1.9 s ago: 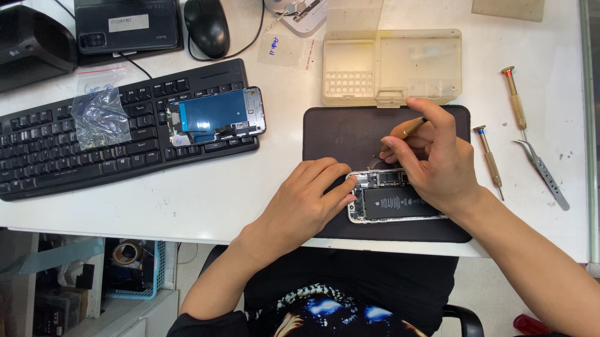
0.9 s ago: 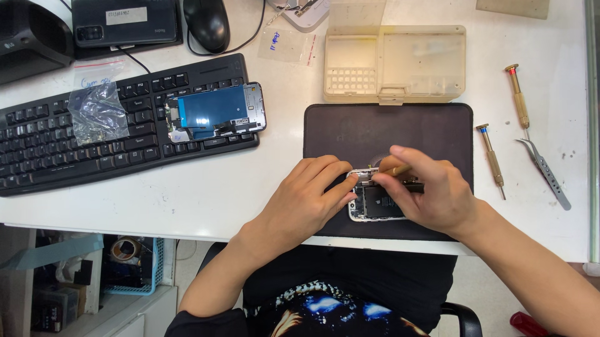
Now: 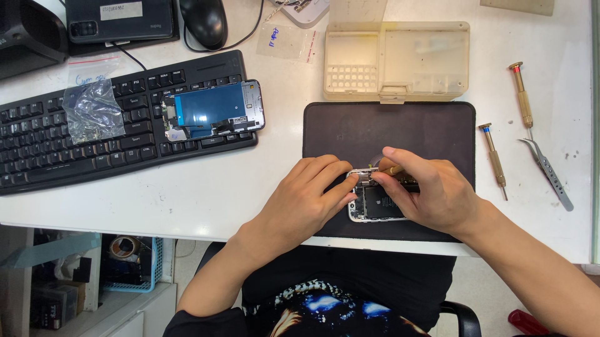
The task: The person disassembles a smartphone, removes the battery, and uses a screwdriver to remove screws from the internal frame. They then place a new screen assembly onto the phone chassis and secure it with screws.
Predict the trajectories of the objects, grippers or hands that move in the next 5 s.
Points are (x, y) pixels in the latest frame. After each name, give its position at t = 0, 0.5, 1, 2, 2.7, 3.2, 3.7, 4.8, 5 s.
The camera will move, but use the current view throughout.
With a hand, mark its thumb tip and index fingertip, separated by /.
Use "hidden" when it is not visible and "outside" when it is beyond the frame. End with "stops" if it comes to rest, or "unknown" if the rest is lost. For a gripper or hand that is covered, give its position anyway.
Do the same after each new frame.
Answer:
gold screwdriver with dark cap: (393, 171) hidden hidden hidden (393, 177) (382, 179) stops
right hand: (375, 181)/(389, 151) (380, 187)/(365, 170) (380, 185)/(369, 167) (372, 184)/(364, 166) (383, 186)/(412, 140) (368, 188)/(391, 146) (369, 189)/(391, 148) (367, 187)/(389, 146) (371, 188)/(395, 147)

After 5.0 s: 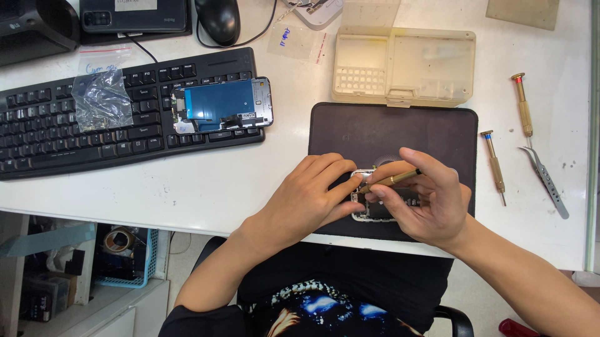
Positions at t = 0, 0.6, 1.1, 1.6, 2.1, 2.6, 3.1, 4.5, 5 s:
gold screwdriver with dark cap: (391, 181) (385, 177) (380, 177) (388, 179) hidden hidden hidden (475, 149) (482, 146)
opened white smartphone chassis: (405, 196) (404, 194) (401, 194) (400, 194) (392, 196) (397, 194) (400, 195) (402, 207) (400, 210)
left hand: (360, 215)/(359, 179) (355, 227)/(360, 174) (354, 228)/(358, 175) (354, 225)/(357, 175) (352, 226)/(357, 174) (352, 224)/(356, 176) (352, 225)/(355, 177) (352, 229)/(367, 167) (355, 233)/(370, 176)
right hand: (378, 189)/(405, 149) (371, 184)/(384, 157) (366, 187)/(377, 156) (364, 189)/(361, 172) (362, 188)/(356, 168) (357, 191)/(350, 174) (361, 189)/(347, 178) (469, 161)/(485, 120) (476, 163)/(484, 138)

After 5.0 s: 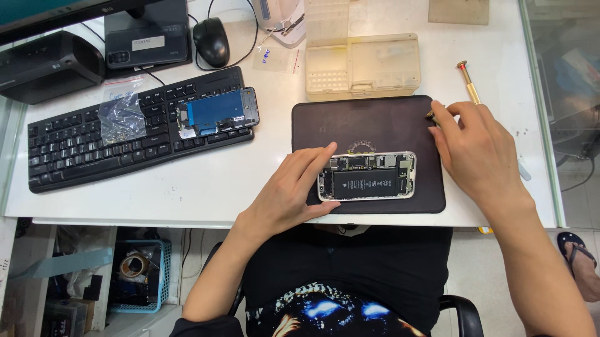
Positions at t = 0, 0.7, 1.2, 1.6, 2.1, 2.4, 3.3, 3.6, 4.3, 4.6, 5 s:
gold screwdriver with dark cap: (437, 120) (454, 128) stops
left hand: (335, 206)/(333, 145) (332, 202)/(331, 146) (332, 203)/(331, 146) (335, 208)/(319, 144) (328, 193)/(316, 138) (333, 179)/(328, 160) (336, 181)/(336, 170) (334, 178)/(334, 166) (337, 177)/(333, 162) (336, 177)/(331, 158) (338, 178)/(331, 157)
right hand: (432, 133)/(432, 110) (382, 176)/(379, 165) (386, 172)/(384, 158) (363, 204)/(351, 188) (380, 183)/(392, 140) (375, 186)/(385, 153) (378, 186)/(385, 169) (375, 185)/(382, 162) (376, 187)/(380, 156) (374, 186)/(378, 152) (376, 174)/(378, 154)

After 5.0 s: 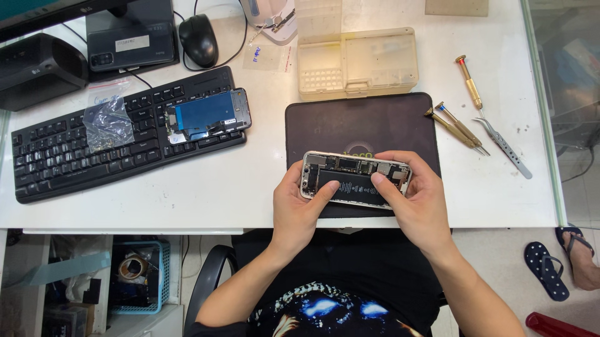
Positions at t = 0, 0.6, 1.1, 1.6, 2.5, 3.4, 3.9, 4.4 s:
opened white smartphone chassis: (355, 181) (358, 181) (371, 181) (364, 179) stops
left hand: (335, 183)/(328, 161) (336, 187)/(329, 164) (345, 209)/(311, 141) (338, 206)/(320, 141) stops
right hand: (374, 177)/(376, 157) (370, 175)/(379, 156) (384, 167)/(385, 149) (384, 172)/(381, 156) (378, 180)/(372, 164) (378, 176)/(373, 166) (375, 182)/(373, 173) (383, 170)/(375, 163)

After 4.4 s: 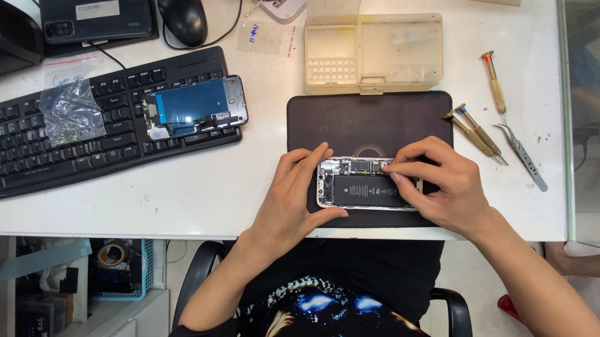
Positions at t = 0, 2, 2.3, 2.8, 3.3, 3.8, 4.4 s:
translucent yellowish plastic parts box: (373, 54) (379, 66) (381, 63) (377, 60) (384, 52) (380, 49) (381, 47)
right hand: (394, 178)/(388, 170) (436, 96)/(429, 74) (437, 94)/(428, 69) (441, 67)/(437, 46) outside (460, 37)/(455, 27) (444, 49)/(438, 36)

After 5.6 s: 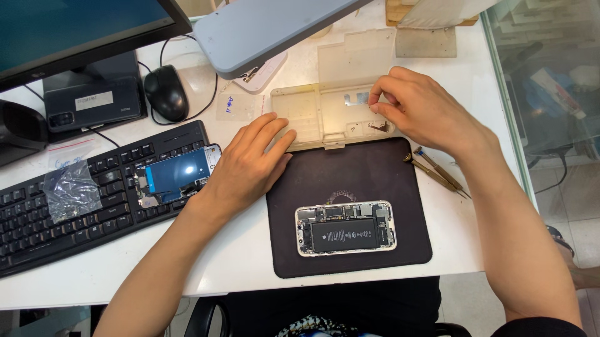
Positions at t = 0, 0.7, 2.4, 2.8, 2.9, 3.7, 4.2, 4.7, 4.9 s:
small metal bracket plate: hidden hidden hidden hidden hidden (417, 94) (392, 117) (354, 172) (348, 201)
left hand: (286, 157)/(291, 133) (285, 160)/(289, 134) (284, 163)/(287, 135) (284, 164)/(286, 137) (284, 164)/(286, 136) (335, 116)/(330, 119) (340, 123)/(338, 121) (348, 175)/(342, 171) (347, 199)/(342, 198)
right hand: (374, 106)/(377, 102) (373, 108)/(377, 104) (351, 114)/(364, 109) (351, 116)/(360, 114) (351, 117)/(360, 112) (392, 86)/(395, 84) (367, 115)/(370, 113) (356, 164)/(353, 156) (355, 190)/(348, 183)

